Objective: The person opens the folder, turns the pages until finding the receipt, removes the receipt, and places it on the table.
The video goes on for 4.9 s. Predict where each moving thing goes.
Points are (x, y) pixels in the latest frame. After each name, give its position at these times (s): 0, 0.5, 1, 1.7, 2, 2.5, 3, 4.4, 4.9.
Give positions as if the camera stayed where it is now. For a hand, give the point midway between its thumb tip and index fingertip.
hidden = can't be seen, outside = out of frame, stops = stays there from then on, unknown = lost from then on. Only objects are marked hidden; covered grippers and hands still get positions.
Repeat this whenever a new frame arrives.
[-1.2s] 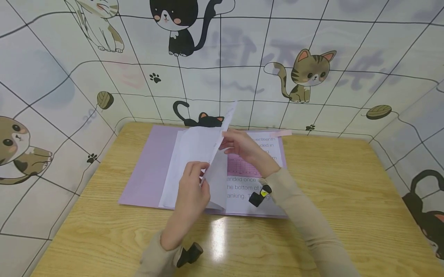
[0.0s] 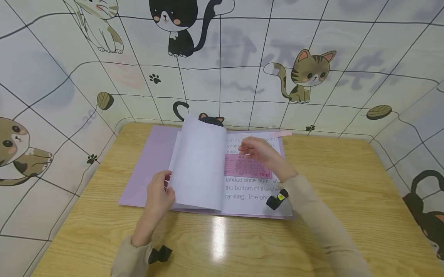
left hand: (172, 181) (170, 185) (171, 188) (173, 190) (175, 191) stops
right hand: (245, 143) (254, 145) (266, 147) (273, 150) (274, 151) (274, 157) (271, 157) (269, 158) (275, 158)

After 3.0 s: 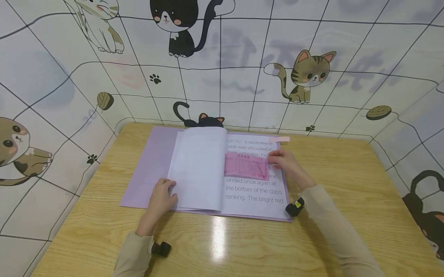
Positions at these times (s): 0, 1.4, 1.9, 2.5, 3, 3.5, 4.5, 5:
pink receipt: (247, 165) (249, 165) (254, 164) (260, 164) (271, 164) (285, 165) (320, 175) (325, 182)
right hand: (271, 157) (269, 159) (275, 158) (282, 158) (292, 159) (307, 162) (341, 172) (344, 174)

